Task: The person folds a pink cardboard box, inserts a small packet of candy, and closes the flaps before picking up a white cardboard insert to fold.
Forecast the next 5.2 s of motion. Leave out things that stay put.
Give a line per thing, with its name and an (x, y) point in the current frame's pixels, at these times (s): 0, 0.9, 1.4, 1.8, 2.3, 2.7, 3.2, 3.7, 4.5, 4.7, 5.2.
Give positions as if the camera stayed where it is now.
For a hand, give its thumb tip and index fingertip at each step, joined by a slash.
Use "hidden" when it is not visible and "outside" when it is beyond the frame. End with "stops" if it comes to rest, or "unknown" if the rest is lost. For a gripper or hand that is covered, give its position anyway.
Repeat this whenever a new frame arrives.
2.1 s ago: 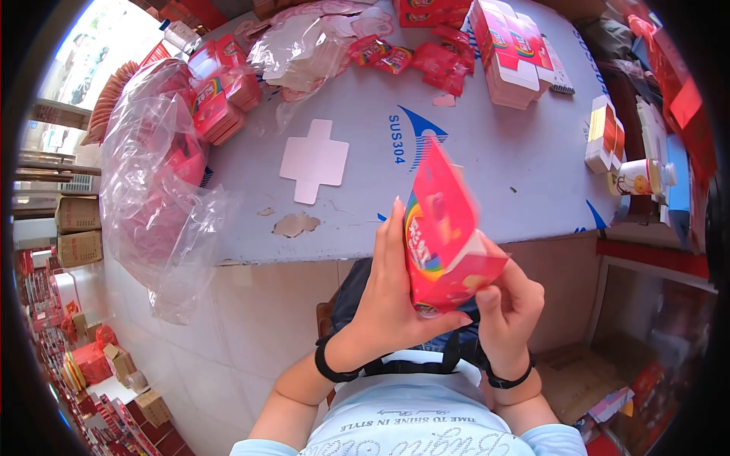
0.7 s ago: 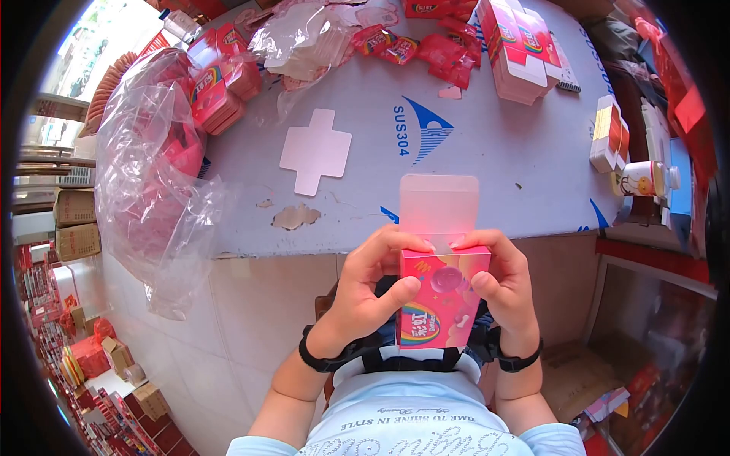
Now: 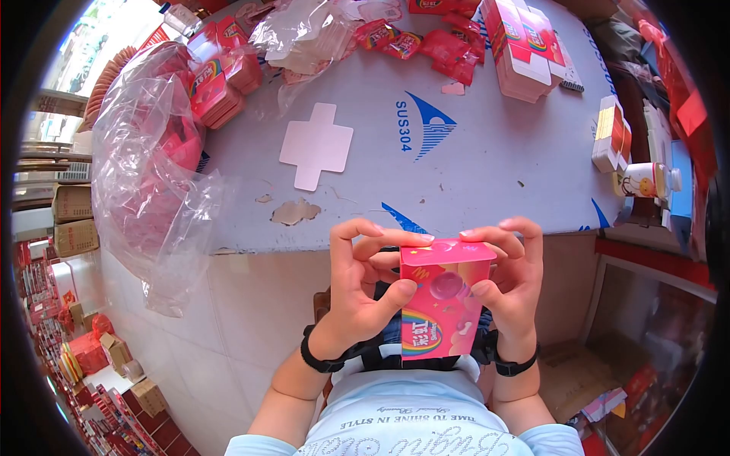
pink Skittles cardboard box: (443, 306) (445, 305) (443, 300) (441, 303) (443, 325) (441, 343) (445, 343) (449, 349) stops
left hand: (411, 283)/(412, 235) (430, 291)/(439, 260) (436, 288)/(441, 252) (437, 276)/(440, 251) (435, 277)/(435, 263) (432, 286)/(435, 279) (430, 286)/(434, 268) (441, 330)/(433, 273) (437, 340)/(430, 318) (437, 338)/(432, 319) (438, 344)/(416, 274)
right hand: (474, 283)/(475, 240) (485, 280)/(478, 255) (460, 277)/(459, 253) (452, 278)/(454, 257) (456, 277)/(455, 269) (452, 284)/(454, 283) (451, 276)/(454, 279) (467, 284)/(465, 284) (461, 311)/(462, 295) (468, 316)/(463, 295) (473, 313)/(465, 302)

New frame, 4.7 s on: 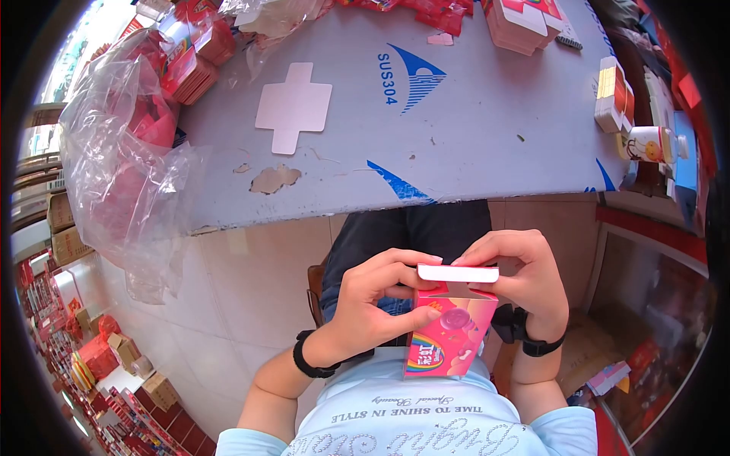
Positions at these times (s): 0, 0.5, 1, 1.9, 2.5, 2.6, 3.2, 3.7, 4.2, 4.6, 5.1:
pink Skittles cardboard box: (449, 331) (451, 324) (450, 323) (447, 322) (444, 322) (444, 323) (439, 306) (444, 303) (442, 288) (438, 266) (425, 175)
left hand: (436, 310)/(429, 288) (437, 318)/(407, 237) (438, 317)/(423, 242) (435, 308)/(433, 264) (430, 298)/(436, 272) (430, 299)/(436, 276) (414, 275)/(417, 251) (421, 275)/(425, 253) (414, 260)/(419, 232) (403, 242)/(401, 194) (380, 200)/(338, 142)
right hand: (470, 284)/(463, 260) (475, 280)/(466, 268) (477, 281)/(465, 272) (479, 291)/(461, 274) (477, 305)/(455, 279) (477, 304)/(455, 280) (466, 293)/(458, 247) (473, 281)/(469, 255) (474, 263)/(461, 226) (472, 254)/(465, 181) (494, 191)/(499, 147)

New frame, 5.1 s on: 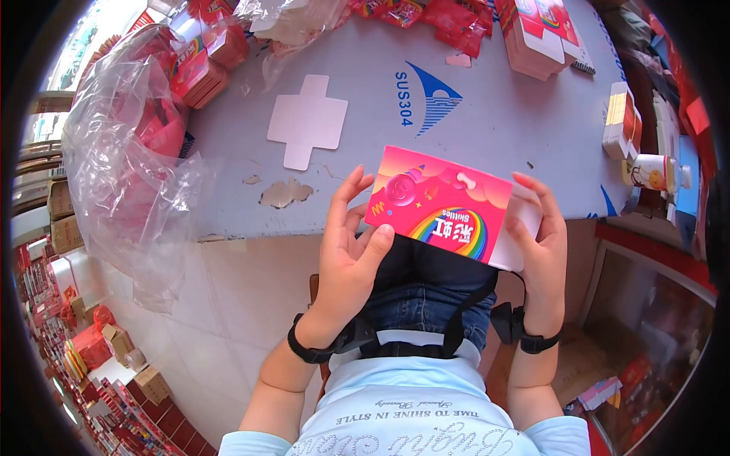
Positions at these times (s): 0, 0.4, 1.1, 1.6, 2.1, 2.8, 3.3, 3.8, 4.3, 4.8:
pink Skittles cardboard box: (439, 206) (429, 180) (443, 159) stops
white cross-shaped cardboard insert: (307, 121) (307, 121) (307, 121) (307, 121) (313, 118) (424, 238) (427, 241) (412, 245) (420, 238) (417, 245)
left hand: (395, 228)/(354, 165) (420, 256)/(361, 176) (361, 215)/(331, 152) (335, 142)/(294, 101) (326, 145)/(282, 104) (345, 292)/(422, 204) (419, 273)/(433, 248) (383, 241)/(413, 253) (403, 242)/(400, 215) (413, 253)/(408, 230)
right hand: (503, 222)/(511, 178) (531, 165)/(524, 128) (451, 181)/(514, 124) (375, 241)/(382, 168) (395, 244)/(404, 180) (458, 219)/(448, 218) (440, 252)/(449, 246) (431, 261)/(442, 248) (445, 244)/(453, 238) (507, 237)/(484, 222)

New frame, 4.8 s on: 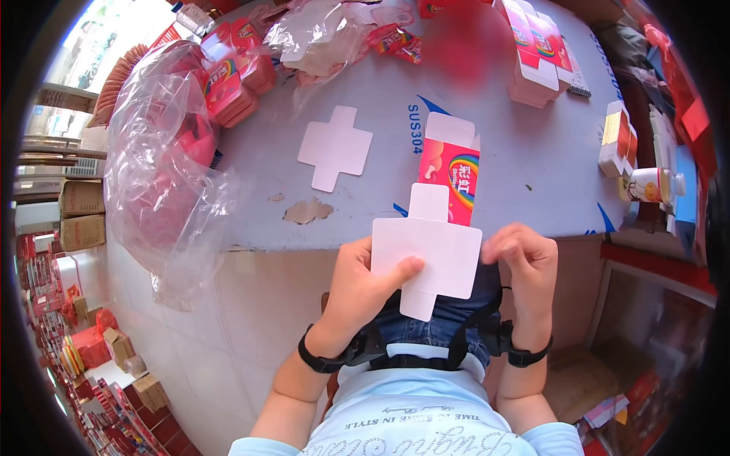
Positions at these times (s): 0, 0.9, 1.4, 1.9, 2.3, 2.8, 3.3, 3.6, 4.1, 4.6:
white cross-shaped cardboard insert: (425, 255) (447, 266) (442, 250) (437, 250) (437, 264) (437, 266) (421, 233) (426, 239) (438, 241) (453, 268)
left hand: (421, 261)/(417, 243) (454, 292)/(445, 264) (425, 255)/(429, 252) (426, 258)/(425, 238) (429, 270)/(430, 249) (428, 272)/(429, 252) (410, 244)/(410, 223) (414, 249)/(418, 224) (408, 247)/(432, 232) (430, 261)/(452, 252)
right hand: (502, 246)/(483, 235) (438, 275)/(433, 230) (488, 254)/(461, 214) (477, 249)/(472, 203) (457, 262)/(456, 230) (448, 266)/(458, 226) (426, 323)/(438, 267) (423, 303)/(434, 251) (435, 277)/(483, 197) (492, 305)/(464, 207)

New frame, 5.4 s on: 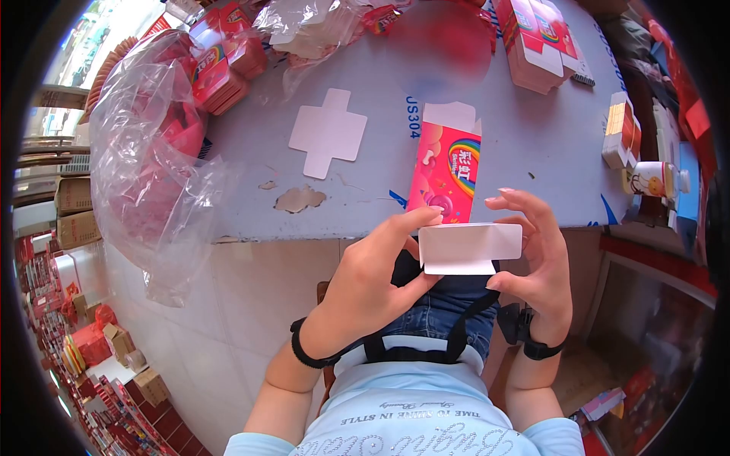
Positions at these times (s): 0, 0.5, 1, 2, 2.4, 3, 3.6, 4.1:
pink Skittles cardboard box: (445, 173) (445, 173) (462, 187) (453, 215) (450, 228) (443, 217) (467, 225) (463, 217)
white cross-shaped cardboard insert: (465, 246) (525, 205) (557, 195) hidden hidden hidden hidden hidden
left hand: (440, 273)/(435, 212) (457, 225)/(405, 137) (438, 222)/(449, 127) (467, 239)/(429, 219) (469, 252)/(421, 229) (464, 238)/(390, 189) (448, 253)/(440, 183) (443, 242)/(440, 197)
right hand: (483, 289)/(503, 197) (538, 238)/(551, 194) (566, 232)/(583, 185) (485, 303)/(521, 251) (461, 310)/(488, 252) (466, 316)/(483, 273) (480, 268)/(497, 202) (432, 315)/(471, 250)

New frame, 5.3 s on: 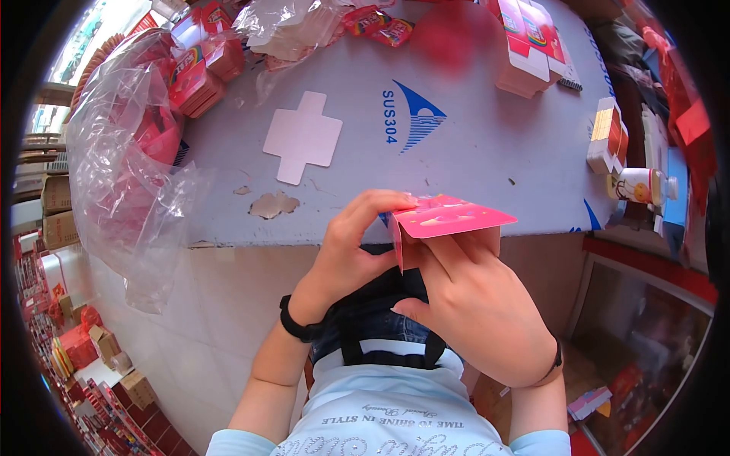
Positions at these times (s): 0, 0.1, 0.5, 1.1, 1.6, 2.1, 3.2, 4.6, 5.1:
small red candy packet: (365, 21) (365, 21) (365, 21) (365, 21) (365, 20) (367, 27) (411, 92) hidden hidden
small red candy packet: (394, 32) (394, 32) (394, 32) (394, 32) (394, 32) (387, 52) (390, 121) (410, 83) (410, 83)
left hand: (412, 249)/(411, 204) (413, 249)/(411, 204) (412, 245)/(410, 200) (401, 240)/(404, 195) (412, 243)/(406, 195) (404, 237)/(405, 191) (404, 236)/(406, 191) (410, 241)/(410, 194) unknown
right hand: (411, 311)/(419, 259) (413, 311)/(420, 258) (422, 320)/(427, 259) (501, 125)/(509, 97) (358, 23)/outside (358, 40)/(389, 28) (402, 114)/(422, 97) (453, 253)/(448, 235) (449, 265)/(444, 240)

